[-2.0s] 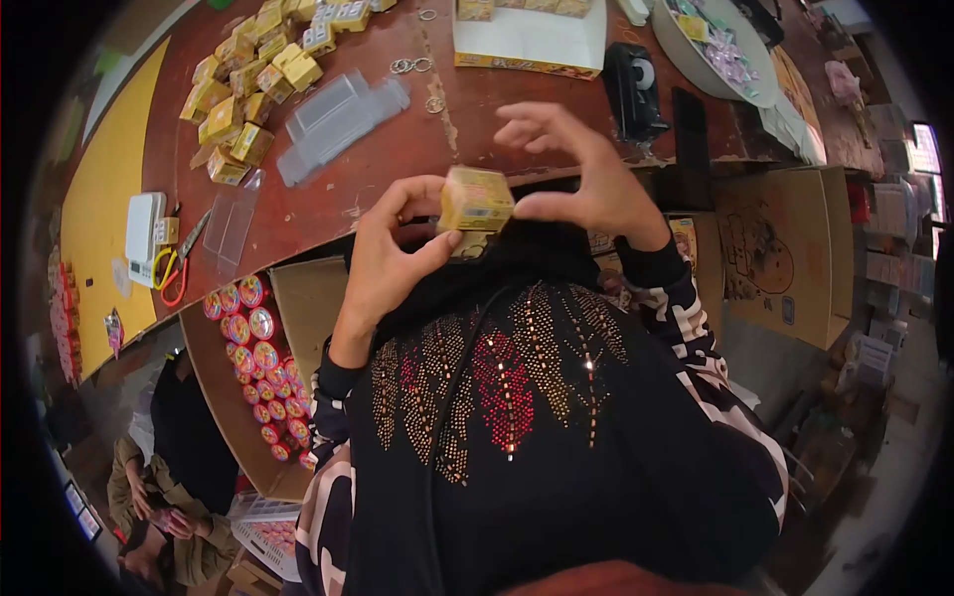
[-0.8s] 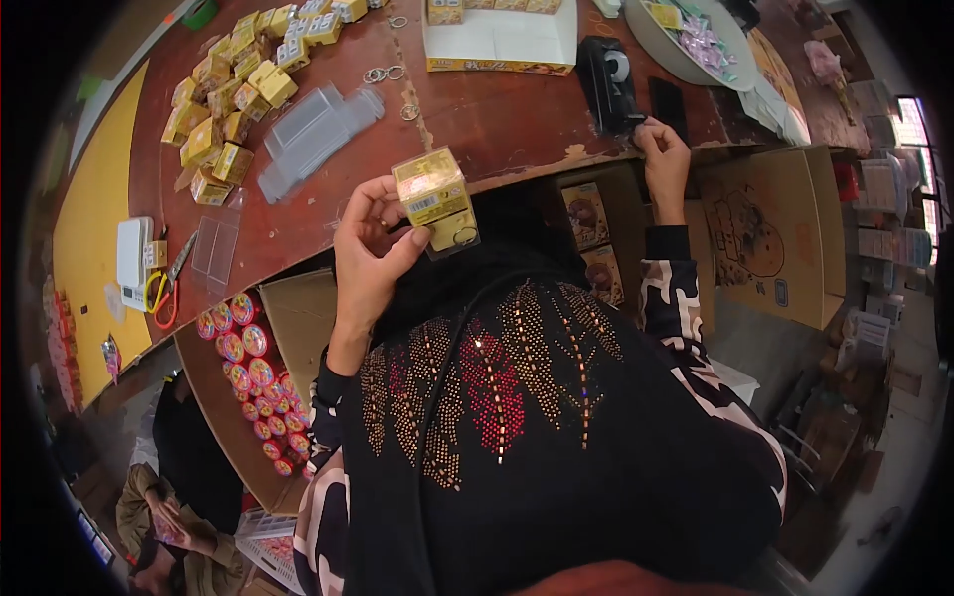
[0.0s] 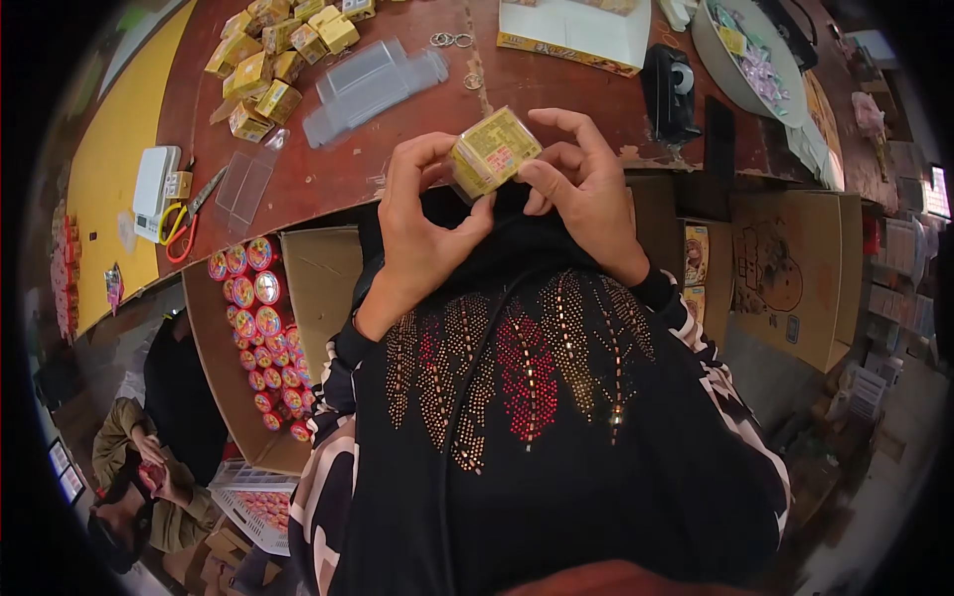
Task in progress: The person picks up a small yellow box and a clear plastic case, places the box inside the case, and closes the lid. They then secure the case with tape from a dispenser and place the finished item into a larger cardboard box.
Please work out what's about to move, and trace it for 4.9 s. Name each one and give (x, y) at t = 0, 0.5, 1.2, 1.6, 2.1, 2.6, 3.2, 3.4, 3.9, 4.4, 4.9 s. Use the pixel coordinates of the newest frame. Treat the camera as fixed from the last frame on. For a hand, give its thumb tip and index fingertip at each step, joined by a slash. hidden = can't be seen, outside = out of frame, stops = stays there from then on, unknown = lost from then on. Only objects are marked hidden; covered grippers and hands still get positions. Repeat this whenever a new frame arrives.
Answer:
clear case packed with yellow box and keychain: (493, 155) (515, 176) outside outside stops
clear plastic case: (376, 94) (376, 94) (376, 94) (376, 94) (381, 79) (361, 115) (409, 164) (395, 167) (385, 150) (311, 203) (272, 204)
left hand: (485, 193)/(456, 142) (495, 204)/(483, 155) (503, 80)/(492, 18) (455, 66)/(436, 8) (357, 71)/(344, 48) (353, 114)/(347, 104) (430, 215)/(403, 146) (424, 199)/(402, 150) (412, 165)/(354, 122) (337, 207)/(309, 166) (273, 223)/(276, 199)
right hand: (527, 165)/(533, 116) (584, 138)/(533, 100) outside outside (533, 35)/(532, 8) (419, 114)/(399, 73) (453, 185)/(442, 173) (461, 185)/(435, 152) (432, 139)/(417, 123) (330, 85)/(330, 66) (287, 96)/(266, 77)

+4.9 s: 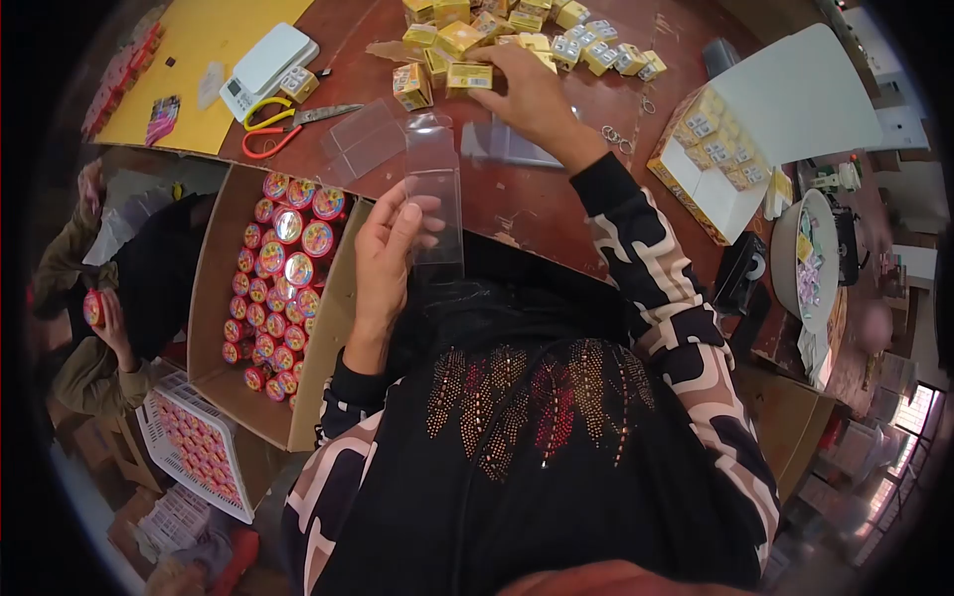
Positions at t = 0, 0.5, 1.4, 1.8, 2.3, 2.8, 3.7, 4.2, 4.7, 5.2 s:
clear plastic case: (434, 194) (606, 264) (671, 305) (680, 326) (678, 333) (724, 355) (712, 354) (708, 350) (706, 326) (649, 281)
small yellow printed box: (470, 77) (652, 262) (654, 224) (633, 241) (625, 253) (619, 260) (618, 280) (617, 284) (598, 261) (575, 267)
left hand: (413, 207)/(417, 181) (528, 238)/(522, 190) (584, 270)/(584, 214) (592, 281)/(590, 223) (595, 286)/(594, 233) (605, 275)/(605, 213) (611, 297)/(617, 236) (607, 292)/(622, 252) (589, 273)/(591, 207) (567, 291)/(575, 242)
right hand: (478, 94)/(475, 61) (664, 256)/(644, 233) (665, 249)/(686, 215) (648, 253)/(649, 225) (640, 262)/(636, 238) (638, 275)/(651, 223) (628, 275)/(631, 258) (634, 271)/(631, 263) (626, 287)/(631, 241) (695, 114)/(694, 110)

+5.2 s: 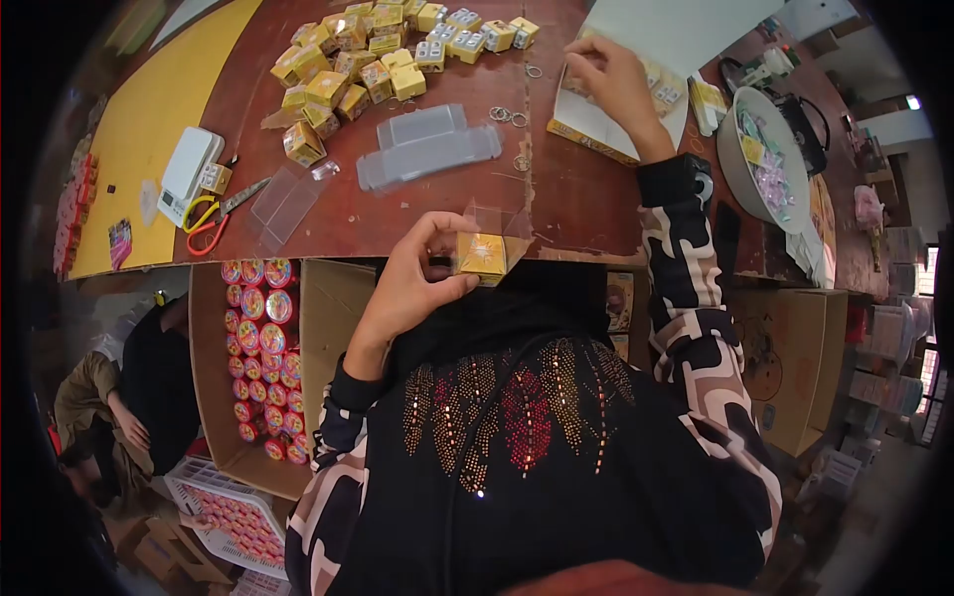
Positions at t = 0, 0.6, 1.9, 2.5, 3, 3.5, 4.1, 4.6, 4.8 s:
clear plastic case: (489, 249) (425, 219) (451, 215) (493, 228) (506, 309) (505, 327) (512, 330) (513, 334) (520, 329)
small yellow printed box: (481, 256) (426, 231) (450, 222) (495, 263) (507, 335) (505, 349) (512, 352) stops
yellow keychain toy: (465, 45) (472, 47) (560, 190) (490, 229) (505, 302) (504, 317) (514, 331) (515, 330) (525, 324)
left hand: (478, 283)/(473, 232) (424, 247)/(412, 205) (429, 237)/(445, 185) (491, 270)/(467, 206) (501, 326)/(490, 260) (491, 314)/(490, 295) (511, 312)/(514, 299) (506, 332)/(518, 311) (505, 335)/(514, 307)
right hand: (565, 58)/(566, 55) (474, 59)/(484, 33) (579, 197)/(580, 133) (524, 229)/(520, 169) (515, 309)/(513, 258) (516, 321)/(519, 300) (528, 310)/(531, 302) (530, 322)/(534, 311) (548, 318)/(549, 300)

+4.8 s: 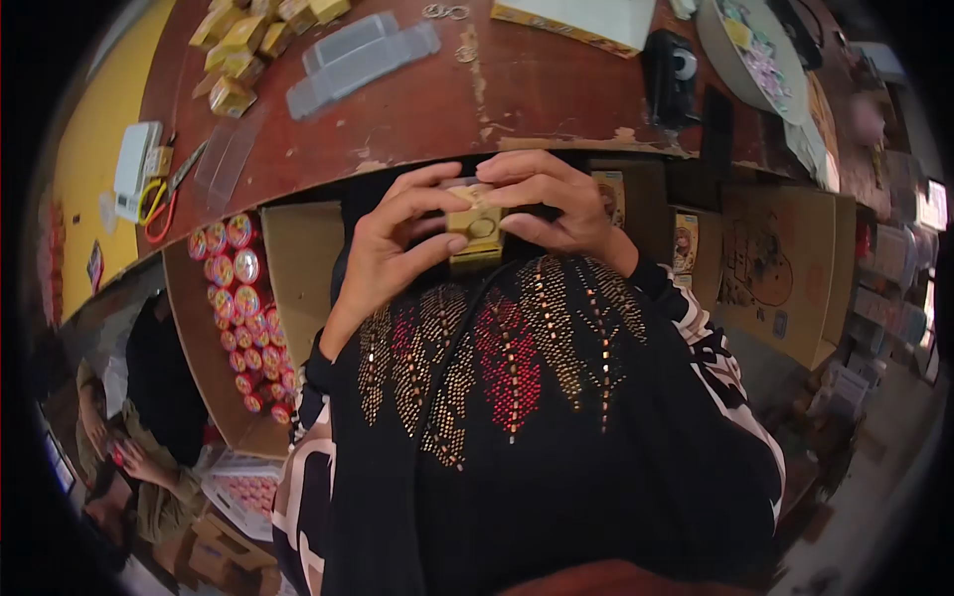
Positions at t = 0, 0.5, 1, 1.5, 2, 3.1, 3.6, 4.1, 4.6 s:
clear plastic case: (474, 228) (476, 173) (487, 173) (490, 152) (478, 117) (509, 167) (513, 157) (508, 144) (502, 127)
small yellow printed box: (475, 256) (480, 205) (489, 205) (497, 187) hidden (517, 146) (511, 146) (506, 134) (500, 116)
yellow keychain toy: (474, 219) (475, 159) (487, 158) (485, 137) (478, 117) (499, 199) (511, 188) (510, 176) (508, 162)
left hand: (459, 238)/(462, 202) (454, 191)/(452, 159) (463, 187)/(462, 157) (465, 164)/(460, 130) (479, 161)/(486, 140) (490, 172)/(480, 106) (488, 184)/(481, 121) (490, 174)/(481, 111) (483, 162)/(467, 97)
right hand: (508, 211)/(504, 188) (697, 104)/(690, 108) (705, 120)/(698, 123) (696, 129)/(696, 130) (524, 141)/(530, 71) (529, 173)/(528, 69) (699, 99)/(695, 106) (703, 118)/(697, 120) (709, 129)/(707, 126)

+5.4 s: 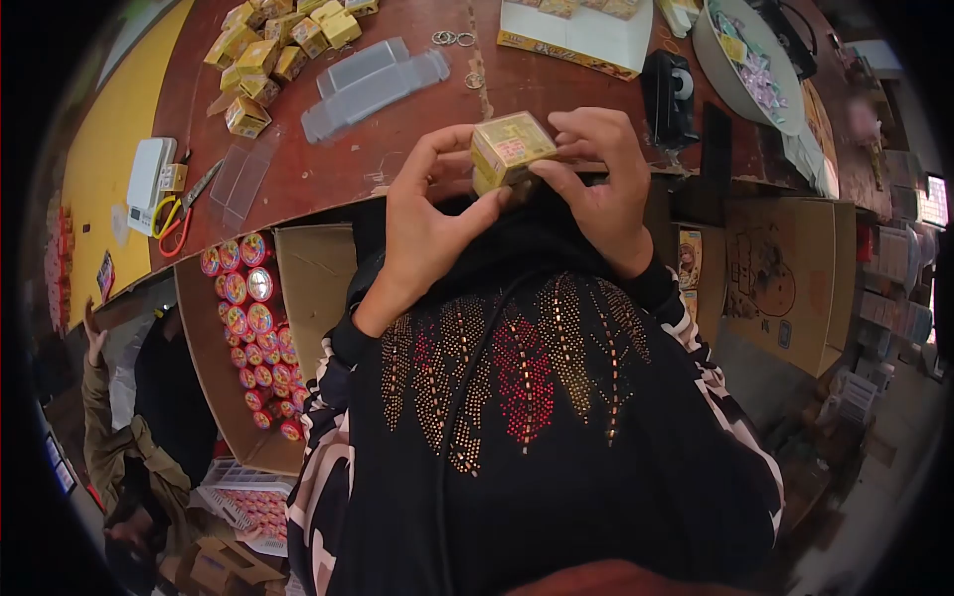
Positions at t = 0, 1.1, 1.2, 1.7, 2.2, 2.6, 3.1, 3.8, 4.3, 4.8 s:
clear plastic case: (511, 156) (601, 95) (623, 32) outside stops
small yellow printed box: (513, 146) (601, 123) (611, 52) (591, 11) stops
yellow keychain toy: (504, 185) (599, 80) (628, 22) outside stops
clear plastic case: hidden (371, 83) (371, 83) (371, 83) (379, 83) (376, 81) (369, 122) (383, 140) (415, 161) (398, 168)
left hand: (501, 192)/(476, 133) (522, 157)/(578, 128) (506, 100)/(538, 35) (524, 47)/outside (358, 85)/(345, 56) (350, 79)/(346, 75) (355, 122)/(355, 117) (355, 147)/(351, 138) (427, 215)/(397, 191) (415, 183)/(392, 149)
right hand: (539, 161)/(555, 115) (623, 97)/(605, 57) (635, 48)/(640, 18) (608, 11)/outside (583, 54)/(579, 30) (450, 81)/(440, 32) (439, 117)/(424, 53) (466, 131)/(453, 109) (461, 160)/(462, 154) (461, 132)/(452, 87)

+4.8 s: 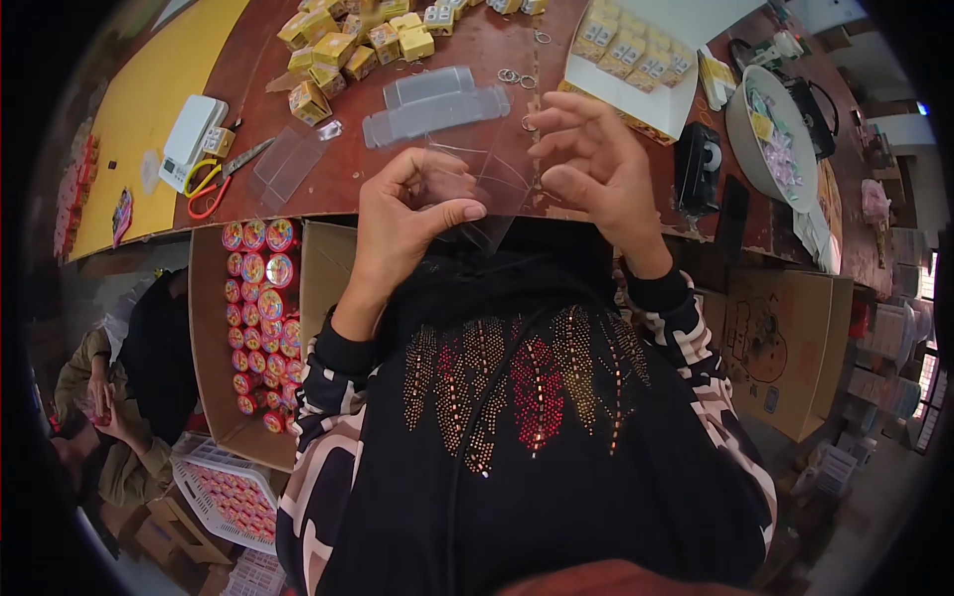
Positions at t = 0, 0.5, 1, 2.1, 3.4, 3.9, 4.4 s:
clear plastic case: (477, 191) (438, 164) (367, 173) (454, 174) (470, 180) (488, 187) (502, 192)
small yellow printed box: (386, 43) (386, 43) (386, 43) (478, 100) (473, 130) (498, 143) (512, 155)
left hand: (480, 208)/(464, 172) (461, 186)/(407, 127) (377, 201)/(364, 164) (462, 194)/(442, 140) (469, 192)/(440, 133) (485, 200)/(455, 133) (500, 209)/(480, 138)
right hand: (540, 173)/(536, 131) (483, 170)/(471, 143) (402, 38)/(396, 18) (505, 123)/(508, 75) (512, 146)/(491, 111) (509, 154)/(485, 116) (518, 161)/(498, 132)

